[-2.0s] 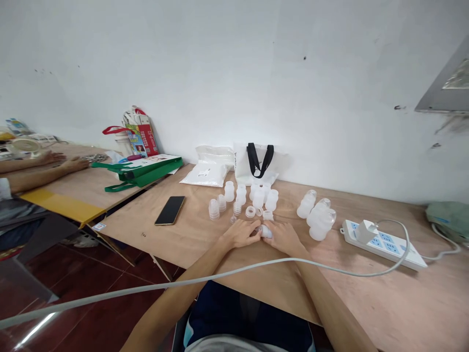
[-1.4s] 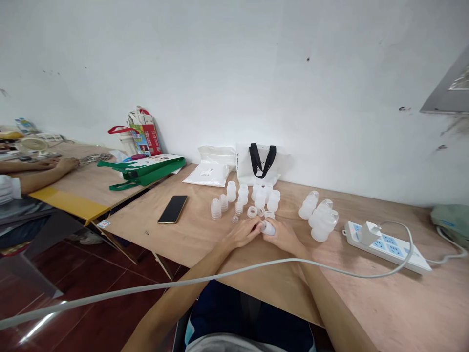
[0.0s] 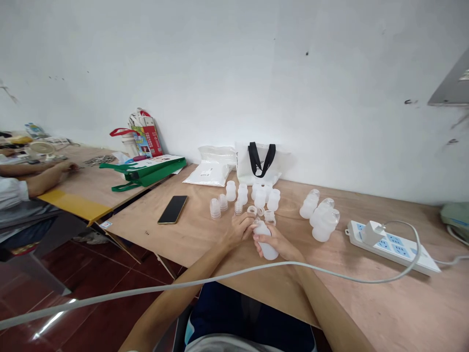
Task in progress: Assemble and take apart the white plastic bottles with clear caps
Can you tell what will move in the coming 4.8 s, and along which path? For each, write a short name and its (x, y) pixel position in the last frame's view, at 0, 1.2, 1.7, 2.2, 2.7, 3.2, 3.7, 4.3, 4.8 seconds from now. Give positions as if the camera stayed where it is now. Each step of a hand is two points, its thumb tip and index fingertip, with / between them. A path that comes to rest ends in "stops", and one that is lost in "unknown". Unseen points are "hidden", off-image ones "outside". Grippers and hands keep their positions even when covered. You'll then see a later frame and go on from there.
white plastic bottle: (266, 242) (264, 241) (264, 242) (264, 242) (264, 241) (263, 241) (264, 241) (263, 233) (266, 229)
left hand: (256, 222)/(253, 225) (233, 203)/(234, 206) (239, 213)/(239, 212) (239, 215)/(237, 217) (238, 216)/(236, 217) (238, 216)/(237, 216) (239, 216)/(237, 217) (268, 229)/(262, 225) (263, 224)/(261, 226)
right hand: (253, 237)/(253, 235) (251, 237)/(255, 236) (250, 237)/(255, 236) (251, 236)/(256, 235) (251, 236)/(256, 235) (251, 237)/(256, 236) (251, 237)/(256, 236) (262, 236)/(260, 226) (265, 231)/(266, 224)

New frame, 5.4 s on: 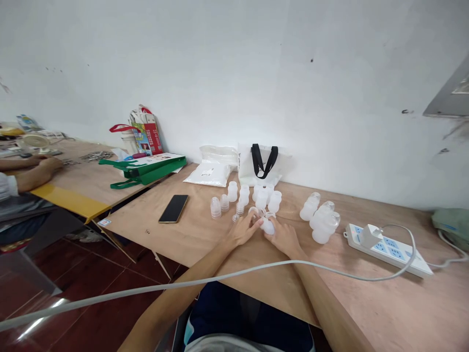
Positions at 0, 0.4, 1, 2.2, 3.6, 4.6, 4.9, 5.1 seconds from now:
white plastic bottle: (268, 228) (268, 229) (269, 228) (282, 199) stops
white plastic bottle: (324, 230) (324, 230) (324, 230) (324, 230) (278, 234) (287, 227) (278, 229) (278, 227)
clear bottle cap: (333, 218) (333, 218) (333, 218) (333, 218) (267, 228) (237, 211) (248, 219) (213, 199)
left hand: (262, 220)/(260, 223) (265, 224)/(262, 223) (264, 224)/(261, 224) (279, 233)/(273, 212) (275, 228)/(272, 224) (247, 205)/(246, 213) (257, 218)/(252, 215) (221, 193)/(216, 194)
right hand: (267, 232)/(268, 223) (267, 232)/(268, 224) (268, 232)/(268, 222) (290, 221)/(285, 208) (277, 237)/(275, 227) (281, 228)/(284, 222) (272, 230)/(275, 222) (271, 229)/(275, 221)

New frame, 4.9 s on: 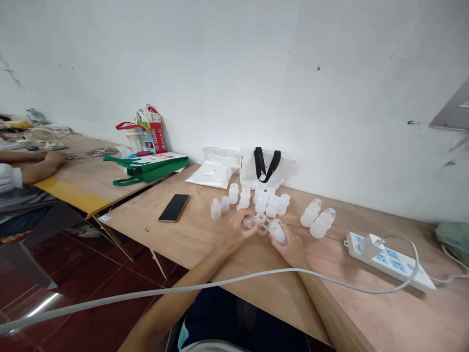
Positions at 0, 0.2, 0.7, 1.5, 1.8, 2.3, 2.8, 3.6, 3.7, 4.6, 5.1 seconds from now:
white plastic bottle: (278, 234) (278, 232) (280, 232) (273, 242) (272, 242) (277, 242) (273, 239) (274, 237) (276, 236) (275, 236) (296, 221)
clear bottle cap: (249, 222) (214, 200) (217, 203) stops
white screw ring: (274, 227) (275, 225) (276, 225) (267, 237) (268, 237) (270, 237) (267, 232) (269, 230) (270, 229) (268, 229) (260, 221)
clear bottle nipple: hidden hidden hidden (262, 237) (261, 235) (263, 236) (259, 232) hidden hidden (261, 227) (254, 223)
left hand: (258, 222)/(252, 218) (223, 195)/(218, 196) (233, 199)/(225, 199) (273, 245)/(267, 237) (273, 236)/(260, 241) (274, 252)/(272, 236) (273, 238)/(267, 234) (271, 231)/(266, 237) (272, 233)/(269, 230) (274, 234)/(270, 226) (267, 223)/(261, 215)
right hand: (272, 234)/(276, 227) (272, 233)/(275, 226) (272, 233)/(276, 226) (272, 245)/(270, 237) (272, 241)/(268, 235) (271, 247)/(271, 238) (270, 243)/(270, 235) (270, 239)/(273, 233) (270, 238)/(274, 232) (270, 237)/(274, 231) (290, 222)/(300, 214)

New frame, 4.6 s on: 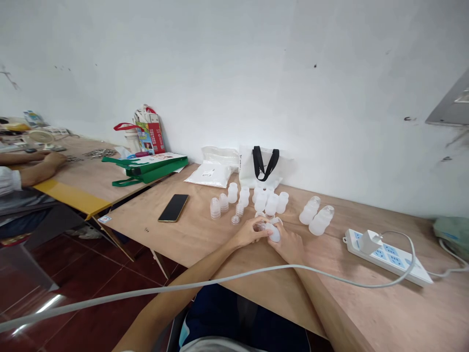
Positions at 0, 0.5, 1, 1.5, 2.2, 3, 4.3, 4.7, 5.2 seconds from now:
white plastic bottle: (274, 234) (295, 219) (289, 203) (283, 199) (275, 191) stops
white screw ring: (267, 227) (259, 219) (261, 220) (261, 219) (261, 218) (266, 222) (279, 217) stops
clear bottle nipple: (260, 226) (253, 221) (255, 223) (255, 222) (256, 221) (258, 223) (234, 211) (235, 214) (236, 216)
left hand: (273, 232)/(269, 224) (266, 221)/(260, 213) (268, 225)/(263, 216) (267, 223)/(262, 214) (267, 222)/(263, 215) (271, 227)/(263, 221) (238, 208)/(235, 210) (241, 211)/(238, 213) (241, 213)/(240, 214)
right hand: (270, 235)/(273, 229) (289, 220)/(299, 212) (288, 210)/(292, 200) (286, 209)/(284, 202) (282, 206)/(277, 201) (267, 230)/(267, 218) (278, 219)/(283, 219) (272, 226)/(274, 222) (271, 226)/(272, 224)

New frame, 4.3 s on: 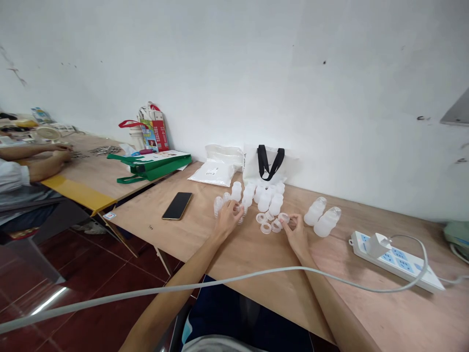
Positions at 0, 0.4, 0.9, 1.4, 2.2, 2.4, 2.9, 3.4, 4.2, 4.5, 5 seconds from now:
right hand: (282, 220)/(288, 219) (276, 226)/(278, 223) (275, 226)/(276, 224) (273, 229)/(274, 228) (274, 230)/(277, 225) stops

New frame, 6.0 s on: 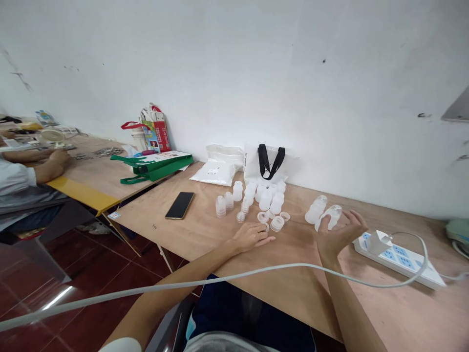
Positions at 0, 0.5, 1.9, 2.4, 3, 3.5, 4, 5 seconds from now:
white plastic bottle: (329, 220) (328, 220) (272, 234) (278, 226) (283, 223) (280, 226) (282, 226) (290, 224)
clear bottle cap: (336, 210) (335, 212) (263, 227) (262, 227) (263, 221) (262, 220) (261, 219) (252, 211)
left hand: (273, 237)/(265, 241) (285, 231)/(289, 217) (264, 213)/(263, 226) (271, 226)/(259, 230) (270, 220)/(266, 221) (273, 221)/(269, 216) (270, 217)/(263, 218) (253, 213)/(253, 207)
right hand: (329, 217)/(344, 210) (319, 217)/(335, 213) (271, 236)/(270, 226) (273, 229)/(277, 221) (276, 225)/(283, 219) (276, 227)/(281, 220) (276, 225)/(281, 218) (281, 223)/(288, 214)

